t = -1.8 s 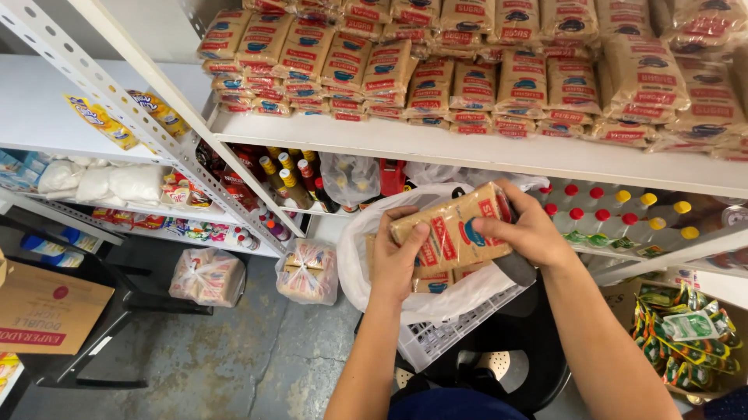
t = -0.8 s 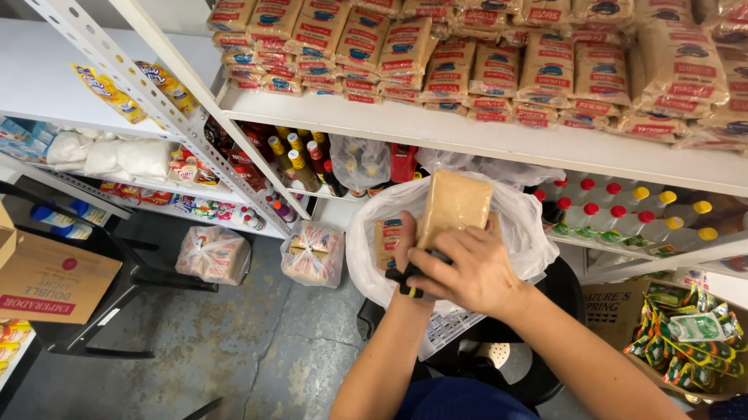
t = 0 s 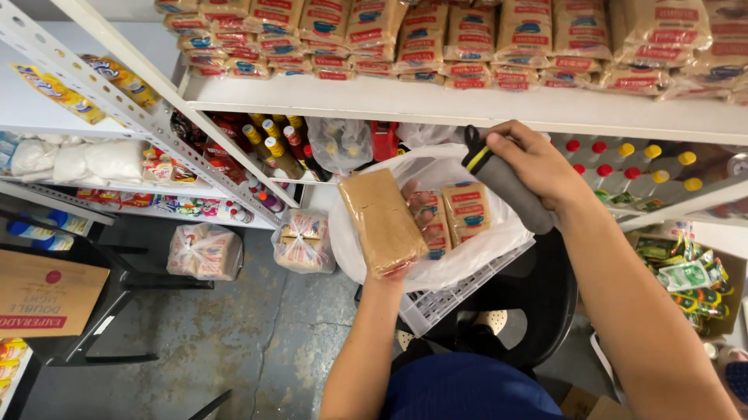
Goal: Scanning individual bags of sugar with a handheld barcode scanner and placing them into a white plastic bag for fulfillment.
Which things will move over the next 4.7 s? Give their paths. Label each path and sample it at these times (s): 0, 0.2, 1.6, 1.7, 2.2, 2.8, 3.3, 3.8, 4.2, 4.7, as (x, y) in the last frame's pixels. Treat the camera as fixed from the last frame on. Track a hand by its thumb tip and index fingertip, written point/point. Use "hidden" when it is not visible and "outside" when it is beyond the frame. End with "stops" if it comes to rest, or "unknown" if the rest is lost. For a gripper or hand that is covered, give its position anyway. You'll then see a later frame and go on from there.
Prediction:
folded gray cloth with yellow stripe: (505, 182) (511, 207) (554, 259) (552, 258) (500, 241) (504, 228) (498, 228) (496, 186) (532, 94) (555, 87)
brown sugar packet with red label: (382, 219) (410, 211) (473, 216) stops
left hand: (367, 200)/(411, 185) (391, 193)/(418, 204) (468, 217)/(446, 197) (466, 217)/(444, 197) (440, 259)/(433, 200) (425, 244)/(429, 198) (431, 256)/(427, 200) (457, 199)/(449, 179) (482, 106)/(464, 82) (510, 60)/(474, 32)
right hand: (490, 138)/(482, 138) (492, 160)/(481, 176) (550, 213)/(539, 217) (547, 211)/(536, 214) (482, 213)/(494, 215) (477, 238)/(479, 188) (476, 240)/(475, 182) (482, 162)/(475, 140) (556, 78)/(575, 56) (588, 69)/(602, 49)

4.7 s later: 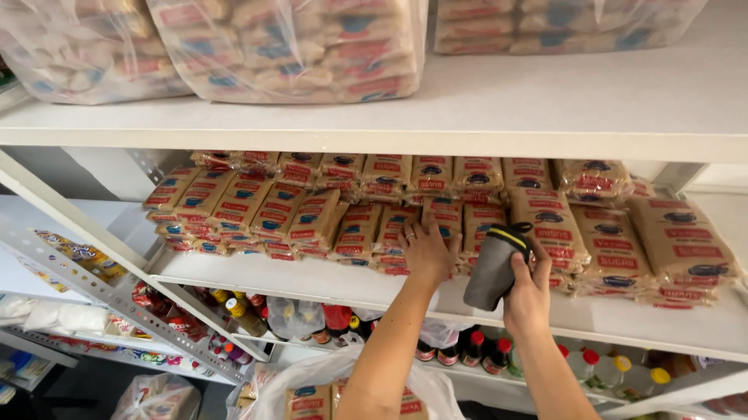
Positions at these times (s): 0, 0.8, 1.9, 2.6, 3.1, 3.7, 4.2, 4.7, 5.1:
folded gray cloth with yellow stripe: (494, 267) (512, 310) outside (422, 358) outside (339, 372) (394, 355) (412, 370) (410, 382)
brown sugar packet with red label: (442, 218) (445, 225) (326, 402) outside (316, 418) outside outside (359, 394) (371, 397)
left hand: (458, 236)/(427, 211) (461, 248)/(423, 215) (305, 380)/(369, 357) (330, 398)/(357, 357) (319, 361)/(368, 340) (334, 385)/(391, 378) (284, 362)/(343, 356) (368, 369)/(351, 362) (379, 379)/(361, 370)
right hand: (519, 256)/(530, 238) (533, 295)/(538, 279) outside/(309, 416) (433, 320)/(407, 317) (370, 393)/(360, 372) (354, 361)/(342, 340) (402, 337)/(401, 322) (420, 348)/(420, 334) (416, 358)/(416, 344)

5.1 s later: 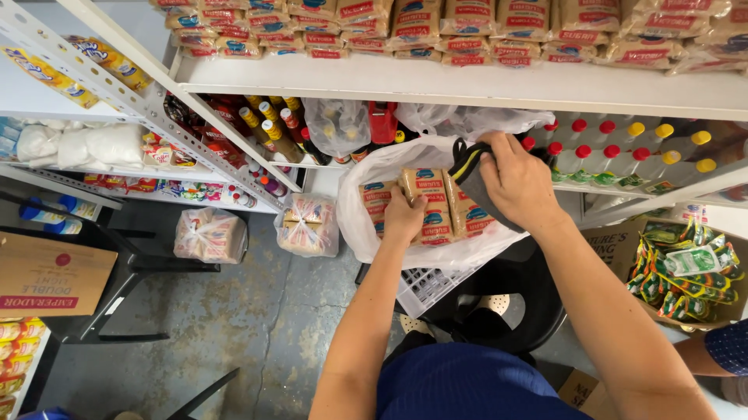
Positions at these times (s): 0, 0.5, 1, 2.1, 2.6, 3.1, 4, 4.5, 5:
folded gray cloth with yellow stripe: (477, 181) (466, 197) (473, 197) (523, 117) (503, 122) (525, 130) (445, 174) (520, 143) (481, 241)
brown sugar packet with red label: (415, 19) (415, 19) (415, 19) (415, 19) (422, 25) (426, 22) (517, 133) (479, 211) (493, 202)
left hand: (425, 197)/(405, 193) (443, 209)/(429, 173) (442, 220)/(432, 174) (418, 70)/(425, 68) (412, 54)/(396, 53) (411, 30)/(410, 30) (434, 223)/(454, 176) (443, 210)/(448, 180) (462, 173)/(424, 152)
right hand: (485, 157)/(484, 144) (473, 167)/(468, 162) (481, 173)/(477, 167) (543, 81)/(541, 70) (520, 86)/(515, 78) (547, 94)/(541, 85) (462, 164)/(474, 129) (537, 97)/(532, 92) (523, 168)/(483, 158)

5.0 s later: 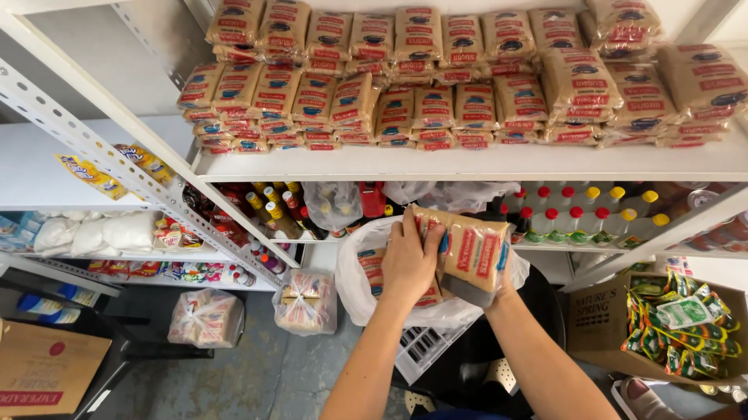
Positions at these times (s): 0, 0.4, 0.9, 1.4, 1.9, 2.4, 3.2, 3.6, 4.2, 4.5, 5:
folded gray cloth with yellow stripe: (467, 289) (404, 296) (397, 248) (426, 233) (449, 262) (476, 254) (467, 268) (466, 270) (477, 272) (491, 258) (463, 267)
brown sugar packet with red label: (464, 247) (427, 242) (417, 288) (396, 272) (357, 256) (402, 266) (373, 267) (375, 272) (373, 268) (375, 276) (375, 276)
left hand: (442, 229)/(410, 214) (389, 231)/(447, 215) (389, 254)/(415, 232) (374, 255)/(396, 237) (344, 232)/(372, 204) (407, 250)/(408, 241) (367, 260)/(350, 235) (368, 268)/(351, 242) (390, 304)/(377, 276) (399, 272)/(389, 244) (409, 278)/(379, 244)
right hand: (495, 223)/(460, 217) (405, 299)/(408, 270) (395, 243)/(402, 220) (422, 207)/(434, 198) (439, 232)/(445, 224) (468, 213)/(472, 208) (454, 230)/(458, 224) (452, 234)/(456, 228) (458, 242)/(467, 239) (477, 220)/(484, 216) (447, 235)/(453, 231)

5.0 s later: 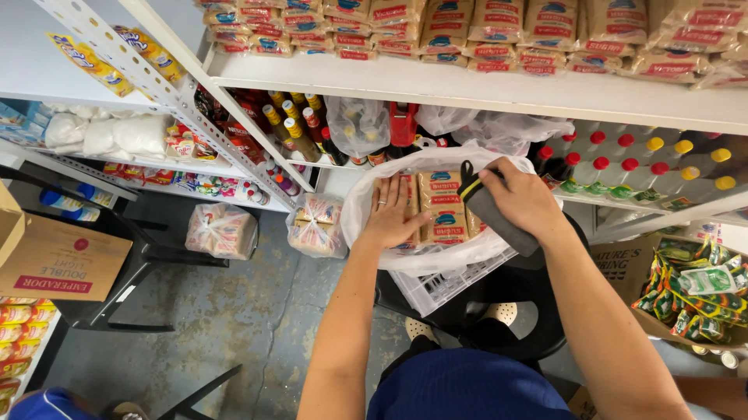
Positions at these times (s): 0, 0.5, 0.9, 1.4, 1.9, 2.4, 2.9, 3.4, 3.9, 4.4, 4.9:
folded gray cloth with yellow stripe: (494, 212) (517, 207) (500, 210) (503, 191) (586, 123) (607, 119) (607, 145) (591, 159) (578, 145) (471, 177) (538, 161)
brown sugar packet with red label: (615, 20) (615, 20) (615, 20) (615, 20) (615, 20) (615, 20) (619, 16) (583, 62) (545, 129) (527, 153) (485, 182)
left hand: (430, 218)/(400, 178) (434, 225)/(410, 175) (455, 216)/(435, 174) (467, 213)/(452, 175) (536, 132)/(537, 122) (559, 90)/(561, 88) (580, 43)/(555, 56) (537, 82)/(524, 73) (464, 157)/(498, 134) (436, 202)/(471, 173) (438, 194)/(455, 171)
right hand: (484, 175)/(489, 171) (511, 163)/(516, 159) (490, 171)/(493, 168) (511, 156)/(508, 144) (622, 101)/(627, 83) (646, 96)/(647, 84) (642, 124)/(643, 107) (626, 137)/(623, 126) (606, 127)/(618, 99) (482, 168)/(487, 141) (545, 123)/(529, 120)

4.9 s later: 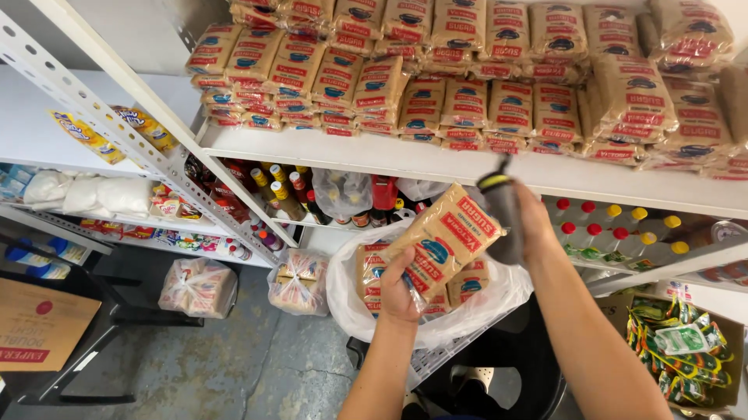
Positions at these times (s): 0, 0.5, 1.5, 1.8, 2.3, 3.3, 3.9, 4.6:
folded gray cloth with yellow stripe: (503, 217) (489, 264) (406, 295) (421, 230) (515, 255) (550, 298) (539, 282) (524, 276)
brown sugar packet with red label: (444, 243) (433, 226) (427, 236) (432, 276) (405, 268) (469, 261) stops
left hand: (411, 248)/(427, 226) (417, 216)/(409, 209) (387, 237)/(434, 222) (403, 249)/(427, 231) (400, 244)/(439, 249) (466, 252)/(440, 227) (473, 255)/(472, 231) (485, 278)/(472, 235)
right hand: (505, 184)/(493, 180) (473, 243)/(466, 223) (398, 300)/(392, 269) (415, 225)/(418, 202) (505, 210)/(486, 222) (536, 246)/(509, 253) (531, 235)/(510, 244) (519, 229)/(501, 242)

